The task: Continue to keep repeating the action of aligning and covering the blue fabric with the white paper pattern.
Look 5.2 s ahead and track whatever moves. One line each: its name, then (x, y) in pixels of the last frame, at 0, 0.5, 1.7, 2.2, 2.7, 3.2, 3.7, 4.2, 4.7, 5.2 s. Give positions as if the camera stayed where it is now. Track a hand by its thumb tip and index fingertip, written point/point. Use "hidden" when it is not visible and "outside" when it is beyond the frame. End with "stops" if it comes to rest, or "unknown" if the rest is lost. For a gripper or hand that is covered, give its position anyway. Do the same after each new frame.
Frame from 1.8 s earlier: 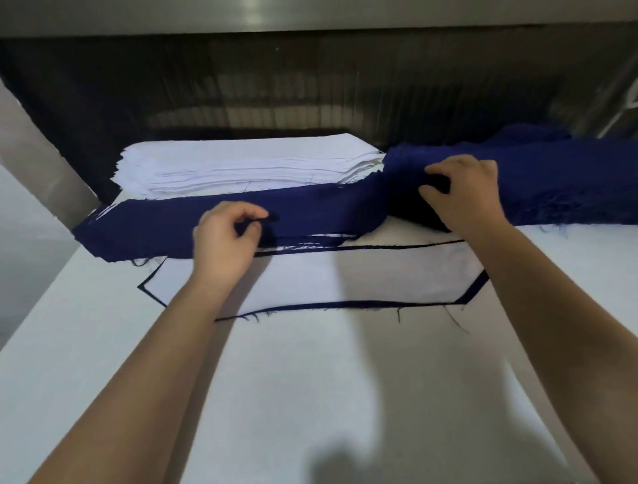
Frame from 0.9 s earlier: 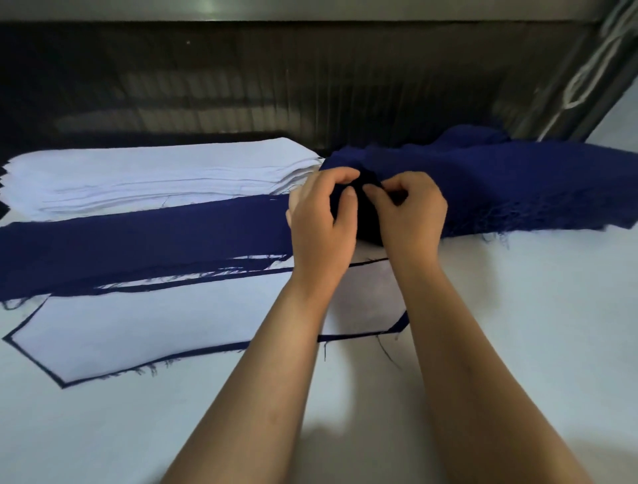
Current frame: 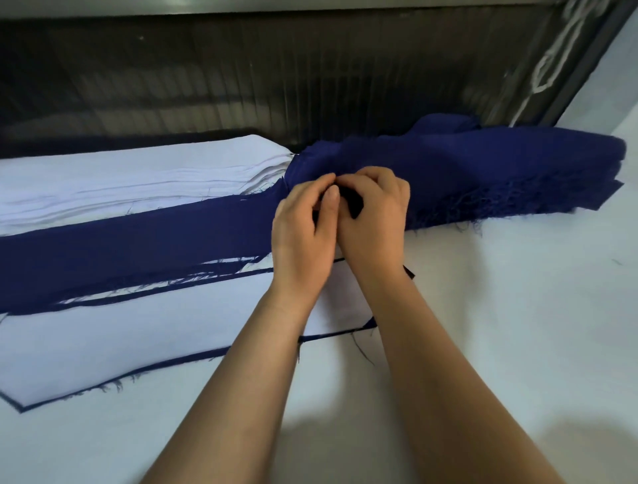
blue fabric collar piece: (474, 168) (352, 192) (181, 333) (174, 333) (183, 331) (183, 332) (184, 330) (186, 329) (176, 339) (179, 337)
left hand: (331, 188)/(332, 173) (182, 203)/(175, 196) (2, 347)/(0, 316) outside outside outside (4, 358)/outside (19, 359)/outside (34, 355)/(25, 317) (40, 345)/(46, 330)
right hand: (339, 189)/(337, 175) (376, 211)/(374, 179) (398, 292)/(353, 281) (388, 274)/(367, 257) (382, 276)/(363, 263) (379, 277)/(362, 259) (374, 285)/(360, 268) (376, 280)/(378, 247) (380, 282)/(367, 246) (383, 280)/(340, 253)

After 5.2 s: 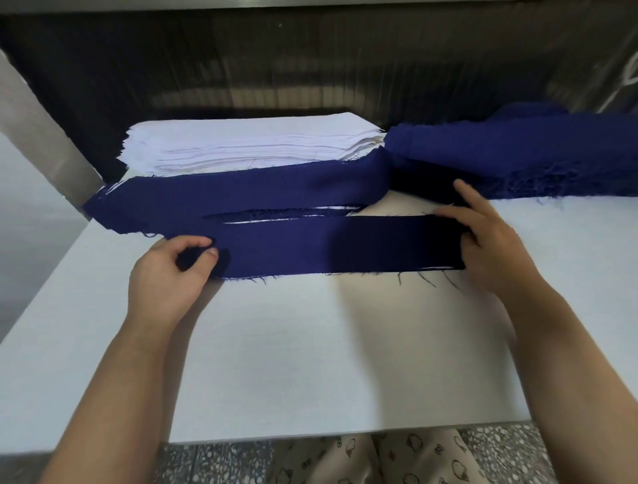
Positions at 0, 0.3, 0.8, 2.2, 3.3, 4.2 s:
blue fabric collar piece: (321, 245) (323, 245) (317, 219) (246, 181) stops
blue fabric collar piece: hidden hidden hidden hidden (550, 129) (537, 123)
left hand: (209, 248)/(210, 239) (210, 245)/(205, 228) (188, 225)/(164, 190) (212, 187)/(164, 178) (428, 160)/(428, 134) (376, 124)/(391, 134)
right hand: (473, 232)/(435, 207) (476, 237)/(440, 221) (478, 210)/(455, 195) (387, 171)/(371, 169) (438, 136)/(427, 131) (418, 161)/(403, 133)

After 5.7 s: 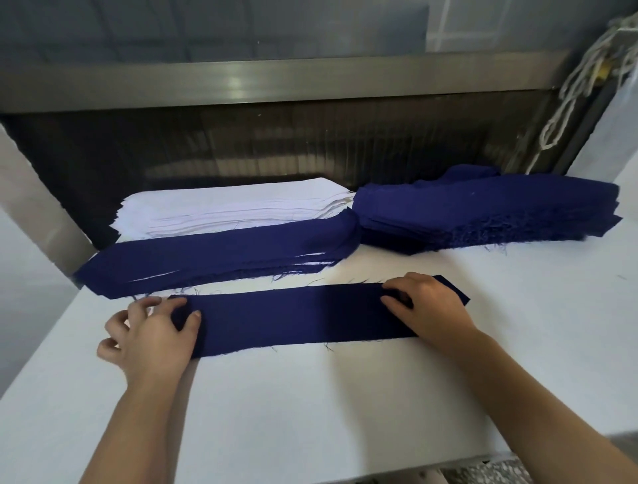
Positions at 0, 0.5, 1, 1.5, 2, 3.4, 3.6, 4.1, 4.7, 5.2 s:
blue fabric collar piece: (294, 315) (296, 329) stops
white paper pattern: hidden hidden (240, 193) (241, 194) (255, 191) (299, 290) (305, 282) (301, 292) (303, 295) (301, 305)
left hand: (193, 309)/(182, 300) (182, 273)/(171, 276) (210, 204)/(197, 204) (223, 206)/(206, 208) (204, 206)/(192, 195) (233, 303)/(247, 291) (231, 296)/(246, 286) (201, 311)/(222, 304) (196, 300)/(200, 297) (184, 316)/(197, 293)
right hand: (382, 291)/(379, 279) (378, 266)/(370, 264) (317, 212)/(319, 190) (303, 201)/(309, 184) (314, 186)/(310, 174) (407, 289)/(389, 286) (414, 291)/(393, 285) (422, 289)/(395, 282) (425, 287)/(402, 278) (420, 292)/(402, 281)

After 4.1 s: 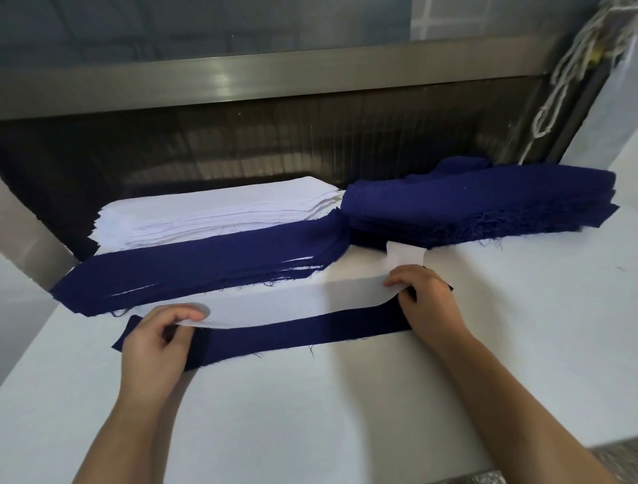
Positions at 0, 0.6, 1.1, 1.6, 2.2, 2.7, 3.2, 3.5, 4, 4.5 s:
white paper pattern: (289, 299) (290, 304) (289, 313) (285, 315) stops
left hand: (184, 325)/(204, 317) (178, 314)/(181, 310) (166, 332)/(178, 307) (151, 338)/(171, 319) (149, 328)/(161, 309) (144, 343)/(156, 320) (150, 345)/(156, 324) (148, 345)/(156, 320) (146, 336)/(161, 320) (158, 299)/(159, 285)
right hand: (415, 291)/(387, 285) (418, 288)/(394, 281) (413, 294)/(394, 283) (420, 293)/(397, 281) (425, 288)/(402, 279) (420, 290)/(402, 282) (430, 285)/(407, 278) (434, 288)/(406, 282) (442, 290)/(405, 288) (360, 259)/(347, 248)

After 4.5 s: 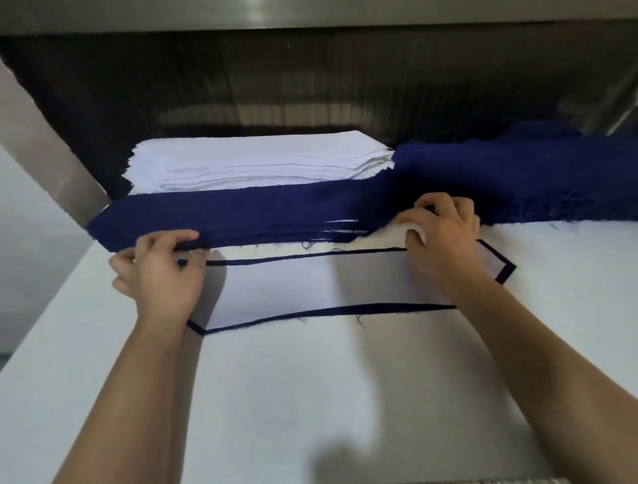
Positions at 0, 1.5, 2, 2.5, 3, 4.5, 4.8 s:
white paper pattern: (256, 149) (271, 146) (305, 195) (328, 257) (337, 276) stops
left hand: (193, 247)/(194, 233) (192, 158)/(195, 153) (207, 189)/(211, 188) (240, 265)/(234, 268) (197, 251)/(197, 238) (185, 284)/(209, 263) (185, 283)/(205, 263)
right hand: (413, 228)/(398, 214) (362, 133)/(357, 128) (405, 173)/(398, 160) (459, 257)/(443, 260) (493, 237)/(483, 231) (490, 259)/(469, 251) (490, 263)/(468, 253)

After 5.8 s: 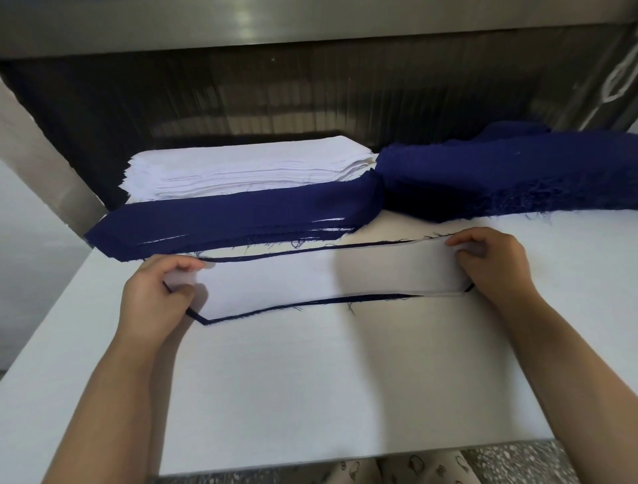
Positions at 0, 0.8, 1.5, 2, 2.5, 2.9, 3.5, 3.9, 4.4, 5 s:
white paper pattern: (322, 273) (322, 274) (323, 273) (329, 252) stops
blue fabric collar piece: hidden hidden hidden hidden (527, 156) (545, 150) (558, 150) (564, 149) (487, 158) (376, 204)
left hand: (181, 284)/(204, 264) (180, 289)/(203, 266) (182, 277)/(205, 269) (268, 222)/(282, 217) (365, 190)/(378, 185) (397, 173)/(406, 137) (462, 144)/(464, 124) (446, 148)/(453, 153) (341, 167)/(369, 157) (224, 232)/(233, 228)
right hand: (467, 252)/(448, 244) (468, 251)/(445, 244) (459, 251)/(444, 236) (441, 185)/(437, 168) (440, 156)/(433, 143) (433, 153)/(446, 161) (453, 155)/(451, 160) (455, 182)/(450, 163) (473, 176)/(463, 157) (461, 198)/(451, 185)

